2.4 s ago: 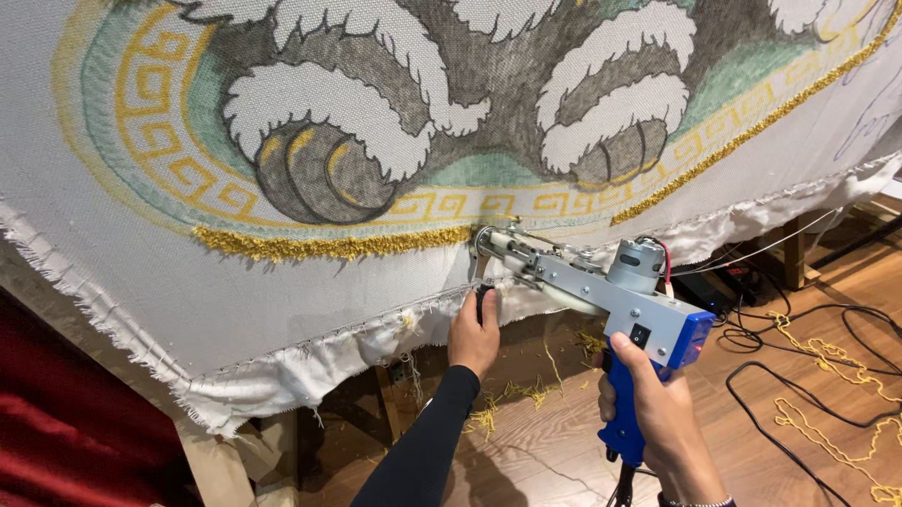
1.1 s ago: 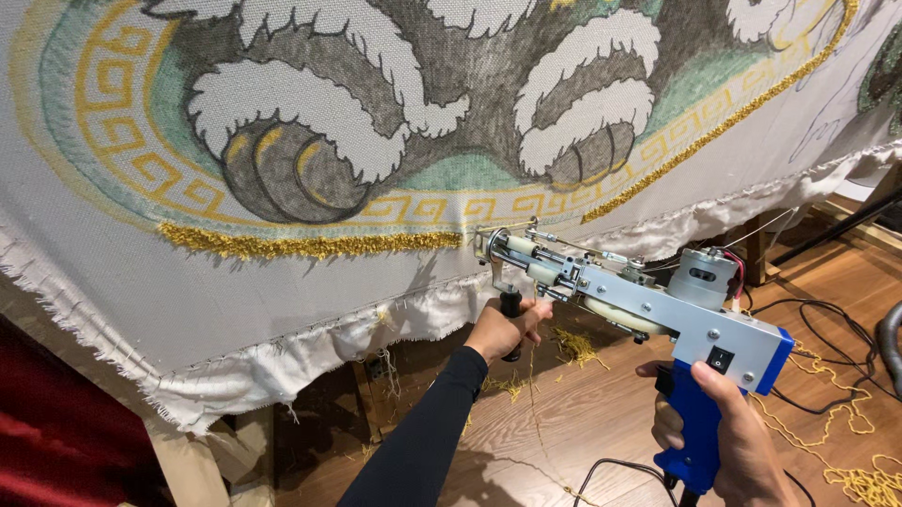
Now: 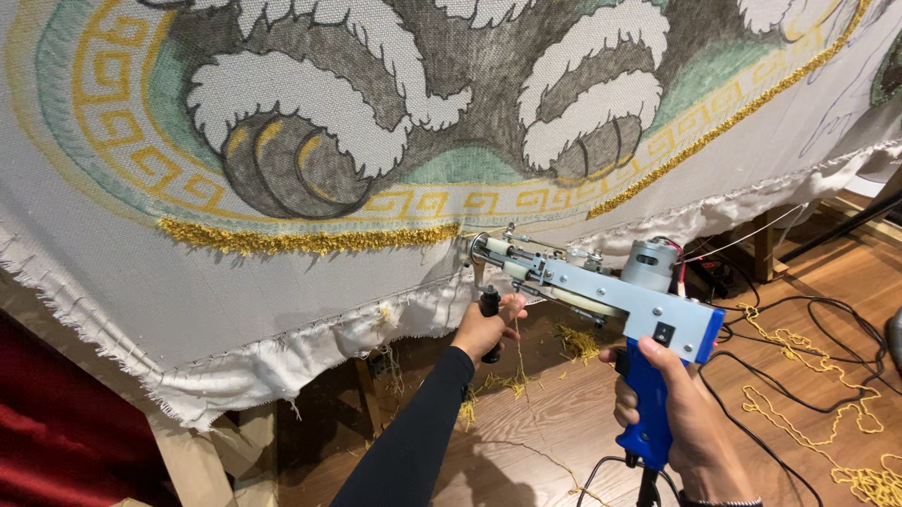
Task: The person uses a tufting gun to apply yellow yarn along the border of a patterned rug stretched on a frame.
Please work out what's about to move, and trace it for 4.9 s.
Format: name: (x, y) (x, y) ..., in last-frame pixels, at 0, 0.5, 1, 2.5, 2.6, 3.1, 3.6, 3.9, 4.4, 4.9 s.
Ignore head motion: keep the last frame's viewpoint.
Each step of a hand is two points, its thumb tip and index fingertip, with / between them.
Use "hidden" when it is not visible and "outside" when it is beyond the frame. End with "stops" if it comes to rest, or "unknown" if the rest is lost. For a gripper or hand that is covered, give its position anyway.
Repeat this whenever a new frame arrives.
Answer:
blue and silver tufting gun: (626, 304) (598, 300) (607, 293) (668, 316) (663, 314) (644, 309) (622, 301) (605, 301) (604, 296) (617, 295)
left hand: (521, 300)/(520, 300) (479, 290)/(476, 301) (482, 279)/(479, 286) (540, 310)/(549, 306) (537, 311)/(547, 310) (527, 314)/(534, 316) (519, 301)/(518, 307) (481, 294)/(481, 297) (480, 283)/(477, 292) (497, 287)/(486, 300)
right hand: (646, 340)/(607, 358) (598, 335)/(586, 353) (607, 326)/(587, 347) (698, 362)/(648, 375) (692, 359)/(641, 374) (669, 350)/(621, 366) (642, 337)/(607, 356) (606, 333)/(586, 351) (604, 330)/(593, 344) (629, 333)/(599, 350)

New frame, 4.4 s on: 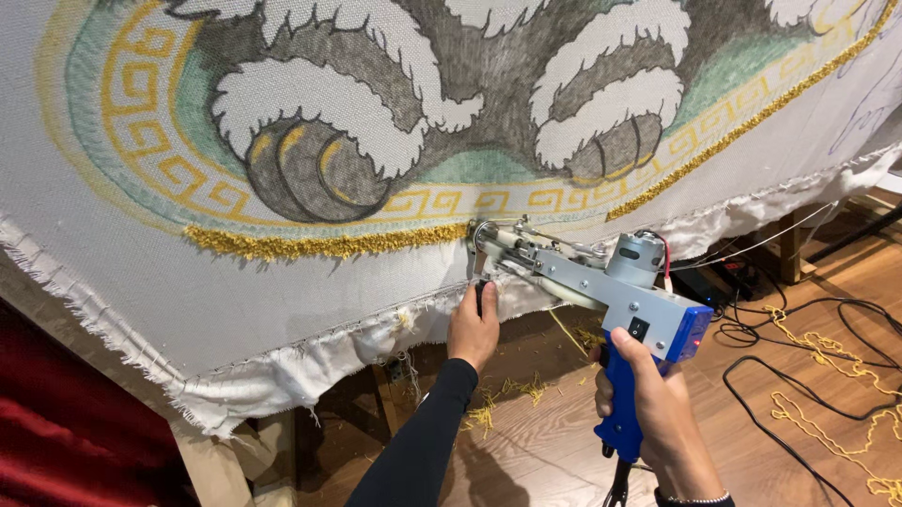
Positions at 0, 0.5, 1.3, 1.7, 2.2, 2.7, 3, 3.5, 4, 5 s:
blue and silver tufting gun: (617, 299) (630, 297) (695, 318) (672, 315) (655, 309) (628, 302) (617, 299) (621, 292) (672, 305) (666, 312)
left hand: (490, 284)/(488, 293) (508, 289)/(496, 302) (547, 319)/(555, 286) (541, 303)/(550, 309) (539, 300)/(534, 303) (517, 290)/(517, 296) (497, 291)/(485, 290) (494, 281)/(490, 286) (545, 296)/(528, 271) (542, 310)/(551, 311)
right hand: (617, 333)/(606, 348) (643, 337)/(612, 353) (732, 366)/(676, 377) (704, 358)/(652, 376) (683, 351)/(639, 370) (644, 339)/(617, 357) (626, 339)/(617, 356) (626, 329)/(609, 350) (705, 352)/(654, 363) (699, 354)/(647, 371)

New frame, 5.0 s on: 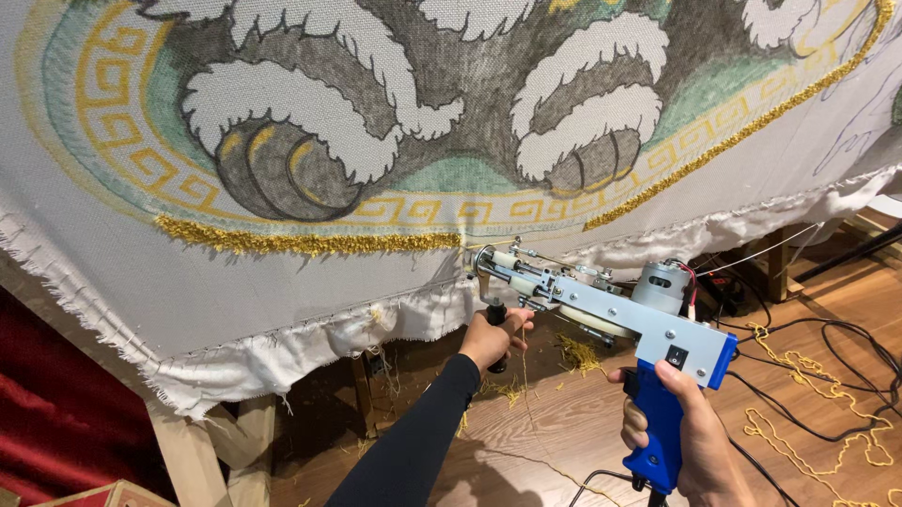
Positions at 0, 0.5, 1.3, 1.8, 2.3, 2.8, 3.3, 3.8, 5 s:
blue and silver tufting gun: (637, 321) (618, 317) (590, 307) (626, 309) (684, 321) (646, 319) (630, 313) (592, 305) (648, 315)
left hand: (520, 315)/(530, 316) (515, 304)/(514, 308) (475, 289)/(469, 294) (511, 297)/(502, 292) (553, 296)/(562, 299) (531, 307)/(540, 312) (519, 305)/(528, 310) (485, 302)/(478, 297) (530, 301)/(528, 299)
right hand: (661, 363)/(614, 379) (633, 358)/(596, 371) (587, 343)/(578, 359) (644, 356)/(610, 363) (717, 373)/(655, 376) (671, 362)/(621, 376) (653, 353)/(606, 368) (598, 345)/(592, 354) (672, 365)/(626, 374)

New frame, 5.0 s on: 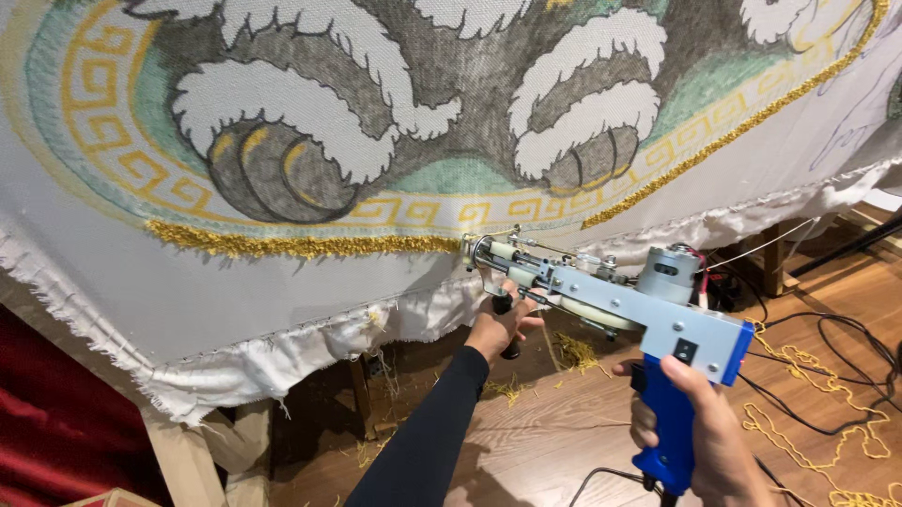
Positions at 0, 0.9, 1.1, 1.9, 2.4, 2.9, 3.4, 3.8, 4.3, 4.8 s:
blue and silver tufting gun: (645, 313) (639, 311) (636, 311) (630, 304) (621, 302) (594, 297) (597, 295) (607, 295) (675, 311) (648, 312)
left hand: (528, 301)/(527, 300) (528, 305)/(536, 307) (524, 306)/(532, 310) (526, 299)/(528, 306) (517, 298)/(521, 299) (480, 299)/(476, 303) (477, 288)/(469, 292) (490, 286)/(480, 287) (544, 296)/(552, 300) (527, 306)/(539, 308)
right hand: (669, 362)/(624, 372) (666, 355)/(617, 371) (662, 353)/(613, 369) (655, 343)/(620, 352) (640, 339)/(605, 347) (606, 336)/(592, 341) (602, 331)/(593, 338) (612, 336)/(589, 342) (708, 361)/(647, 369) (674, 357)/(623, 372)

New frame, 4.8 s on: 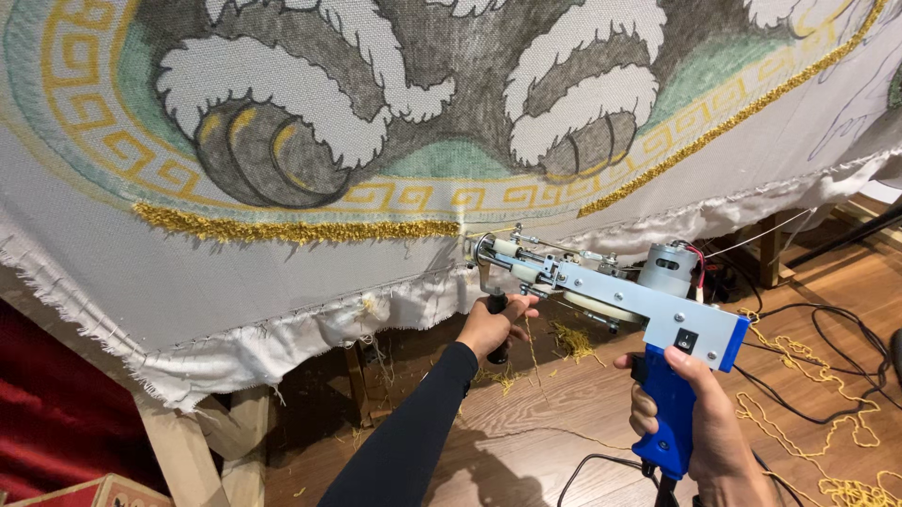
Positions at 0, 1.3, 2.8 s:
blue and silver tufting gun: (645, 304) (637, 299) (597, 291)
left hand: (522, 298)/(535, 299) (523, 291)/(520, 289) (466, 278)/(462, 287)
right hand: (673, 352)/(620, 366) (663, 342)/(613, 355) (598, 329)/(584, 336)

